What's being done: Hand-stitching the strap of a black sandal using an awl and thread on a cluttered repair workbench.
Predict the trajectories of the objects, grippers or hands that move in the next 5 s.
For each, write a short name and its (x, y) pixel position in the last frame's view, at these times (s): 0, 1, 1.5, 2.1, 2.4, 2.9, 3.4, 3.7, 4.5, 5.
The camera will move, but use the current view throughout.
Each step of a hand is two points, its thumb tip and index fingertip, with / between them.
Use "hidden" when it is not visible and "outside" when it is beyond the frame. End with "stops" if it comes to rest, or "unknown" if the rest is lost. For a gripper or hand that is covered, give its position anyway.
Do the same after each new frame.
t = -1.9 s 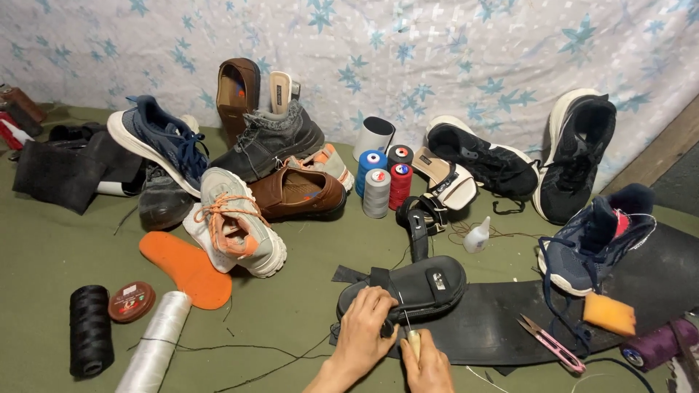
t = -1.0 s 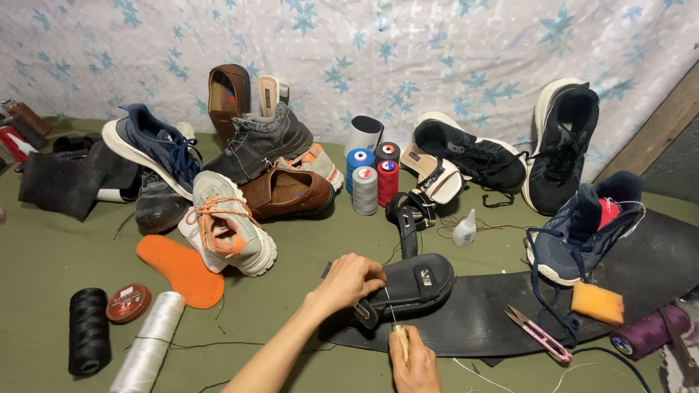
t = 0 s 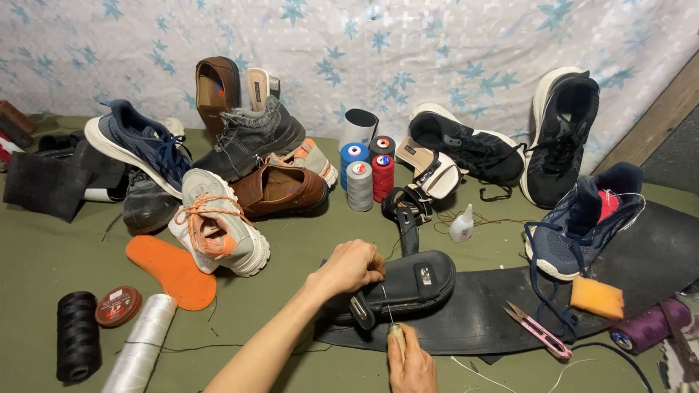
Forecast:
black sandal: (391, 287) (395, 286) (395, 283) (399, 285) (398, 287) (400, 290) (402, 294) (404, 288) (408, 278) (408, 277)
wooden-handled awl: (396, 333) (397, 333) (397, 332) (401, 331) (404, 329) (407, 329) (407, 335) (409, 330) (411, 317) (417, 318)
black stitching thread: (383, 284) (387, 283) (386, 281) (387, 284) (388, 288) (267, 372) stops
left hand: (378, 278)/(377, 276) (393, 279)/(390, 276) (382, 271)/(376, 272) (378, 275)/(373, 278) (376, 277)/(383, 286) (400, 341)/(384, 290) (382, 328)/(373, 305) (386, 324)/(377, 299) (392, 308)/(374, 290) (391, 311)/(376, 288)
right hand: (392, 339)/(396, 328) (392, 339)/(397, 327) (392, 339)/(397, 326) (397, 336)/(401, 326) (402, 330)/(399, 328) (406, 324)/(395, 330) (405, 332)/(394, 336) (408, 331)/(402, 341) (413, 313)/(397, 320) (413, 324)/(413, 325)

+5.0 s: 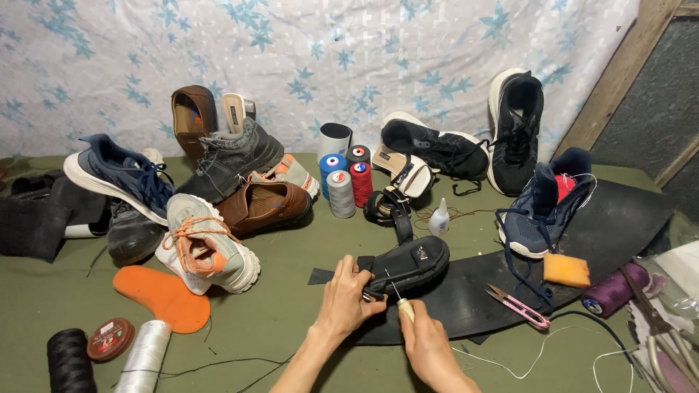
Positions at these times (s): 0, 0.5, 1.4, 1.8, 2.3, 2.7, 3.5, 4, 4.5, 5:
wooden-handled awl: (405, 308) (407, 308) (409, 299) (412, 302) (416, 320) (414, 321) (409, 319) stops
black stitching thread: (271, 366) (271, 366) (271, 366) (271, 366) (271, 366) (271, 366) (394, 286) stops
left hand: (381, 305)/(364, 285) (381, 302)/(364, 285) (384, 292)/(362, 278) (384, 299)/(363, 285) (389, 321)/(375, 294) (379, 280)/(372, 280) (391, 286)/(392, 282) (391, 280)/(390, 282) (389, 282)/(391, 281) (379, 282)/(384, 286)
right hand: (403, 313)/(403, 315) (403, 320)/(414, 312) (412, 294)/(400, 303) (408, 315)/(418, 308) (411, 330)/(417, 297) (406, 324)/(412, 283) stops

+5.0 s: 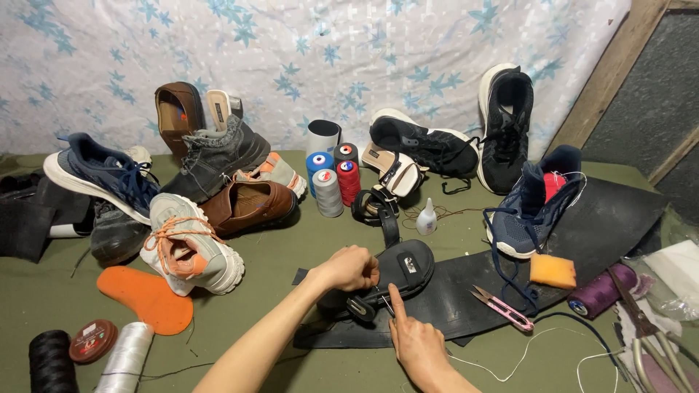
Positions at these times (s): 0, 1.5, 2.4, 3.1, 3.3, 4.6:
black stitching thread: (378, 287) (262, 366) stops
left hand: (365, 282)/(370, 285) (364, 316)/(365, 297) (366, 302)/(364, 285) (374, 296)/(364, 281) stops
right hand: (390, 324)/(395, 285) (391, 326)/(397, 287) (391, 318)/(392, 278) (389, 309)/(386, 322) (395, 314)/(405, 317) (394, 308)/(385, 319)

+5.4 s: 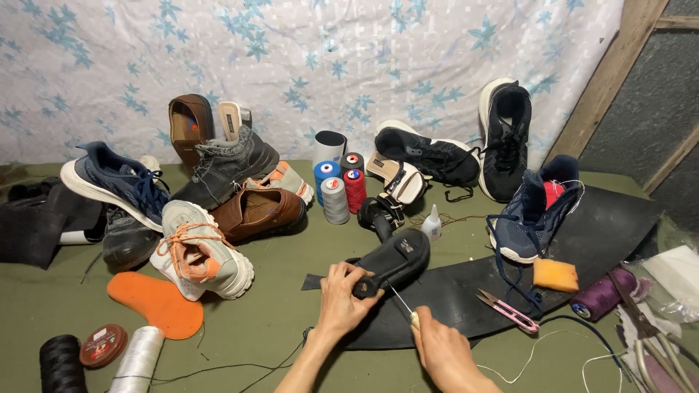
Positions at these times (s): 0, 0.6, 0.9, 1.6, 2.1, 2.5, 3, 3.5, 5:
wooden-handled awl: (415, 319) (428, 312) (433, 322) (432, 324) (434, 326) (435, 326) (429, 329) (432, 331) (421, 358)
black stitching thread: (273, 368) (273, 368) (273, 368) (399, 290) (401, 290) (406, 289) (398, 289) (399, 286) (387, 307)
left hand: (382, 292)/(372, 277) (383, 291)/(375, 269) (375, 305)/(376, 273) (378, 288)/(384, 276) (381, 271)/(381, 272) (401, 288)/(388, 273) (373, 300)/(370, 279) (377, 282)/(364, 268) (390, 245)/(381, 248)
right hand: (412, 328)/(422, 324) (419, 314)/(419, 322) (428, 329)/(430, 329) (425, 329)/(431, 328) (428, 330)/(432, 328) (431, 331)/(432, 327) (425, 338)/(430, 327) (427, 340)/(433, 331) (417, 367)/(424, 348)

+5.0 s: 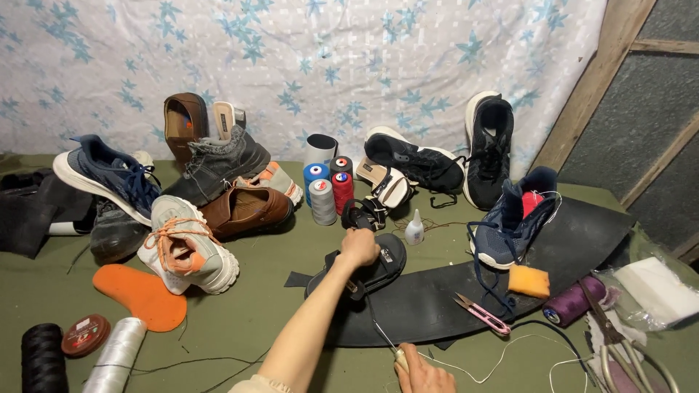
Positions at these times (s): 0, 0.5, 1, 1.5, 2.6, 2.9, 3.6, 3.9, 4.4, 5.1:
black sandal: (358, 273) (356, 271) (356, 271) (361, 273) (361, 270) (361, 270) (361, 270) (358, 272) (351, 270) (343, 263)
wooden-handled awl: (400, 356) (404, 353) (410, 344) (410, 321) (440, 353) (449, 367) (593, 392) (504, 342) (456, 304) (456, 304)
black stitching thread: (369, 306) (369, 292) (378, 297) (380, 288) (393, 311) (398, 319) (320, 318) stops
left hand: (376, 246)/(367, 249) (367, 193)/(371, 186) (356, 300)/(359, 262) (350, 308)/(343, 269) (360, 298)/(343, 267) (361, 298)/(344, 268) (360, 299)/(344, 268) (353, 303)/(344, 266) (339, 296)/(338, 262) (333, 285)/(332, 256)
right hand: (395, 364)/(403, 347) (401, 362)/(407, 348) (405, 352)/(410, 346) (406, 319)/(395, 329) (435, 362)/(451, 363) (464, 391)/(460, 360) outside/(586, 386) (502, 353)/(506, 340) (391, 300)/(401, 290) (367, 269)/(371, 274)

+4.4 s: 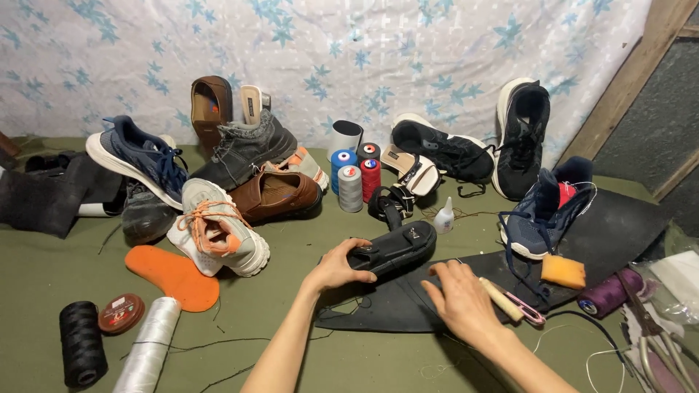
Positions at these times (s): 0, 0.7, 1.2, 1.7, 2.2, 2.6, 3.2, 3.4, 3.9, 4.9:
black sandal: (384, 255) (377, 248) (375, 249) (372, 265) stops
black stitching thread: (442, 338) (442, 338) (442, 338) (442, 338) (442, 338) (442, 338) (359, 299) stops
left hand: (374, 280)/(370, 247) (368, 269)/(364, 241) (367, 262)/(363, 241) (356, 265)/(358, 253) (358, 267)/(358, 249) (361, 262)/(354, 235) (366, 255)/(357, 238) (364, 256)/(357, 238) (361, 256)/(356, 237) (368, 270)/(353, 240)
right hand: (426, 285)/(435, 276) (402, 254)/(405, 260) (404, 243)/(398, 249) (405, 236)/(396, 243) (405, 237)/(397, 245) (404, 237)/(398, 244) (403, 235)/(396, 243) (403, 236)/(395, 243) (401, 235)/(394, 242) (404, 240)/(397, 249)

